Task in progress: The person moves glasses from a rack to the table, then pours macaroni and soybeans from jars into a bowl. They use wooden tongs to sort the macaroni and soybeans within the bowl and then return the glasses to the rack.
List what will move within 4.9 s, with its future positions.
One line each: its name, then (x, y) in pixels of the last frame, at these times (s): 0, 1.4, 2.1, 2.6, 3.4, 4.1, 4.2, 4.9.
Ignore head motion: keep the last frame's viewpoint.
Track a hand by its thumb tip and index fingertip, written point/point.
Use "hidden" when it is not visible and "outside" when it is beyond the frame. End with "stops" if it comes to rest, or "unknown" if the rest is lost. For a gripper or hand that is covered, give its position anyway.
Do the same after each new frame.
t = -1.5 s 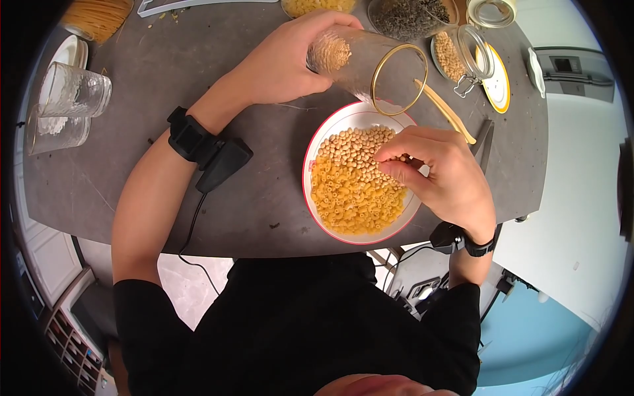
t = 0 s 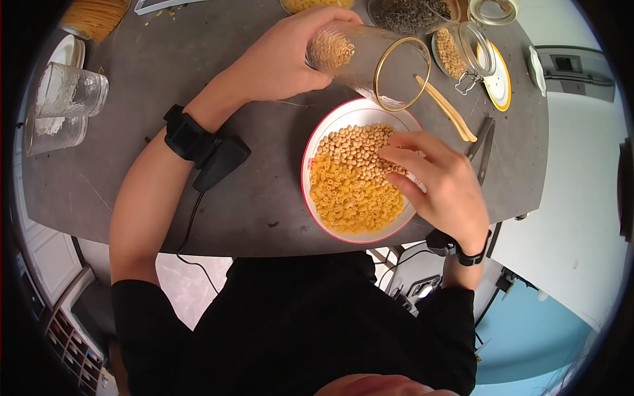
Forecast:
handful of soybeans: hidden (391, 166) (406, 159) (411, 70) hidden hidden hidden hidden
right hand: (397, 174)/(392, 152) (387, 152)/(374, 151) (399, 154)/(384, 151) (393, 71)/(390, 56) (399, 159)/(392, 147) (384, 188)/(388, 181) (387, 189)/(390, 177) (458, 124)/(462, 111)

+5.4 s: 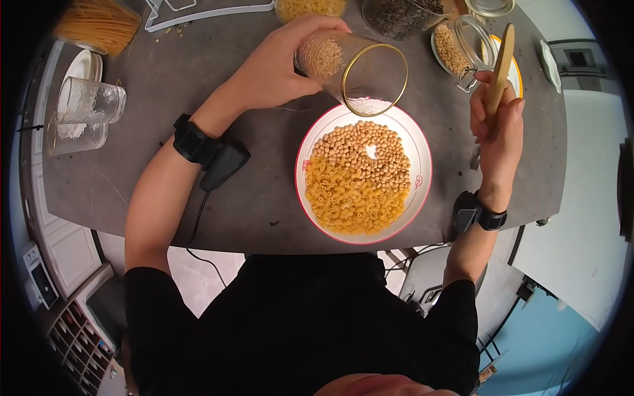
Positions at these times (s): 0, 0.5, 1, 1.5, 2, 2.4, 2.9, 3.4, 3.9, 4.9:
gold-rimmed drinking glass: (351, 69) (349, 70) (351, 71) (353, 71) (352, 72) (352, 72) (352, 83) (349, 82) stops
wooden tongs: (499, 77) (508, 118) (447, 145) (419, 158) (416, 164) (425, 165) (438, 159) (428, 169) (426, 171) (443, 160)
right hand: (507, 88)/(478, 81) (512, 133)/(470, 139) (432, 164)/(429, 133) (387, 166)/(402, 139) (385, 163)/(398, 145) (396, 169)/(412, 148) (414, 188)/(445, 149) (393, 161)/(410, 146) (391, 164)/(408, 147) (414, 172)/(440, 144)

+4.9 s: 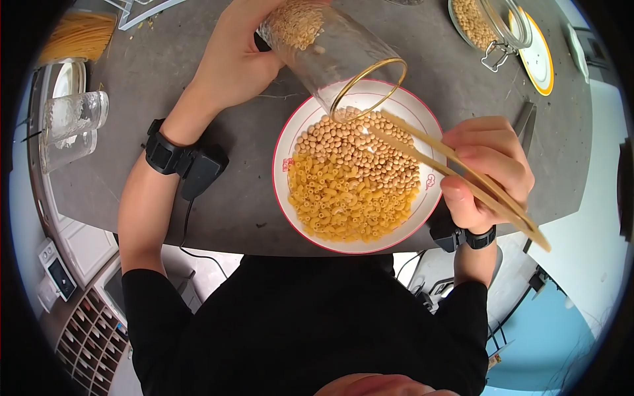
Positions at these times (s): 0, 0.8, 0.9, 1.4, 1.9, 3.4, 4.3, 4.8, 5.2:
wooden tongs: (461, 175) (434, 175) (435, 175) (452, 161) (434, 175) (461, 163) (458, 169) (434, 166) (459, 165)
right hand: (420, 186)/(459, 150) (390, 164)/(409, 143) (390, 164)/(409, 145) (418, 189)/(460, 149) (390, 161)/(412, 142) (429, 187)/(467, 147) (420, 188)/(452, 151) (391, 158)/(407, 139) (414, 171)/(437, 144)

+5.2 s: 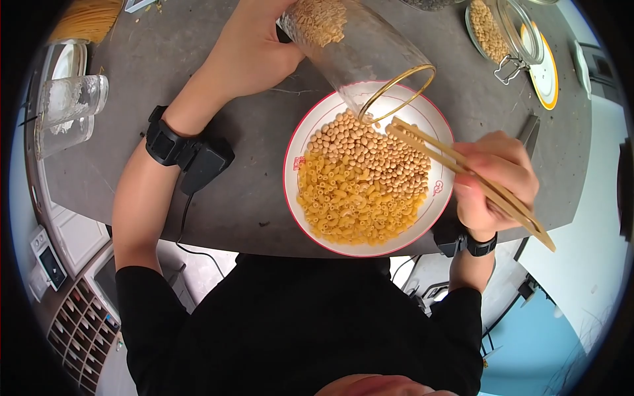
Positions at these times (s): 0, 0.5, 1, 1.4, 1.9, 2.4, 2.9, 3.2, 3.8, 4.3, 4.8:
wooden tongs: (474, 175) (439, 174) (460, 180) (461, 175) (451, 174) (467, 178) (447, 174) (468, 169) (440, 180) (470, 158) (440, 178)
right hand: (429, 177)/(454, 153) (395, 171)/(416, 145) (418, 194)/(445, 158) (414, 181)/(439, 150) (404, 169)/(425, 147) (429, 196)/(454, 152) (402, 174)/(422, 146) (445, 191)/(478, 148) (393, 180)/(411, 157) (439, 185)/(472, 138) (392, 183)/(412, 152)

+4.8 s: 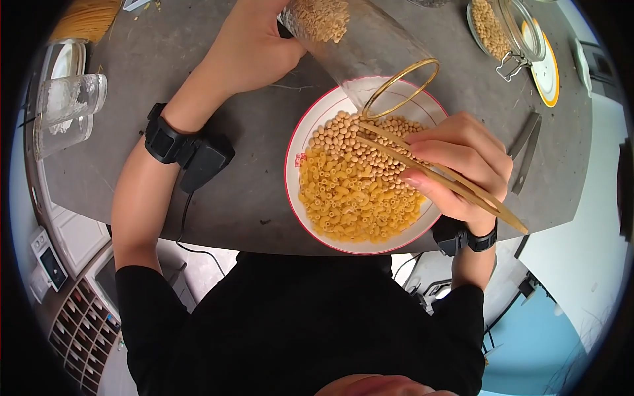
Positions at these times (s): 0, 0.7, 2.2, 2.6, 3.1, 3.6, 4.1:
wooden tongs: (444, 174) (450, 169) (477, 170) (465, 171) (454, 174) (474, 176) (447, 173)
right hand: (395, 179)/(415, 148) (401, 172)/(422, 143) (446, 191)/(482, 156) (420, 167)/(446, 142) (409, 169)/(430, 149) (427, 187)/(455, 150) (401, 168)/(422, 144)

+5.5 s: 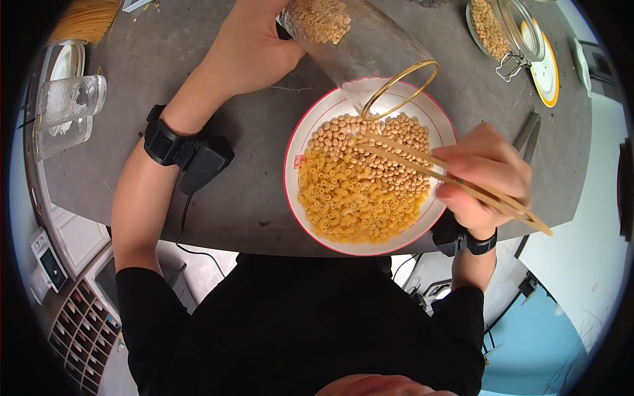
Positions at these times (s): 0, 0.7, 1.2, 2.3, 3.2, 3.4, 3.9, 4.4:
wooden tongs: (457, 179) (445, 171) (478, 171) (487, 166) (443, 172) (466, 172) (479, 165) (472, 168)
right hand: (419, 201)/(445, 163) (397, 172)/(416, 146) (455, 212)/(478, 160) (456, 198)/(476, 151) (398, 171)/(415, 147) (427, 196)/(450, 152) (439, 161)/(459, 139) (426, 161)/(445, 143)

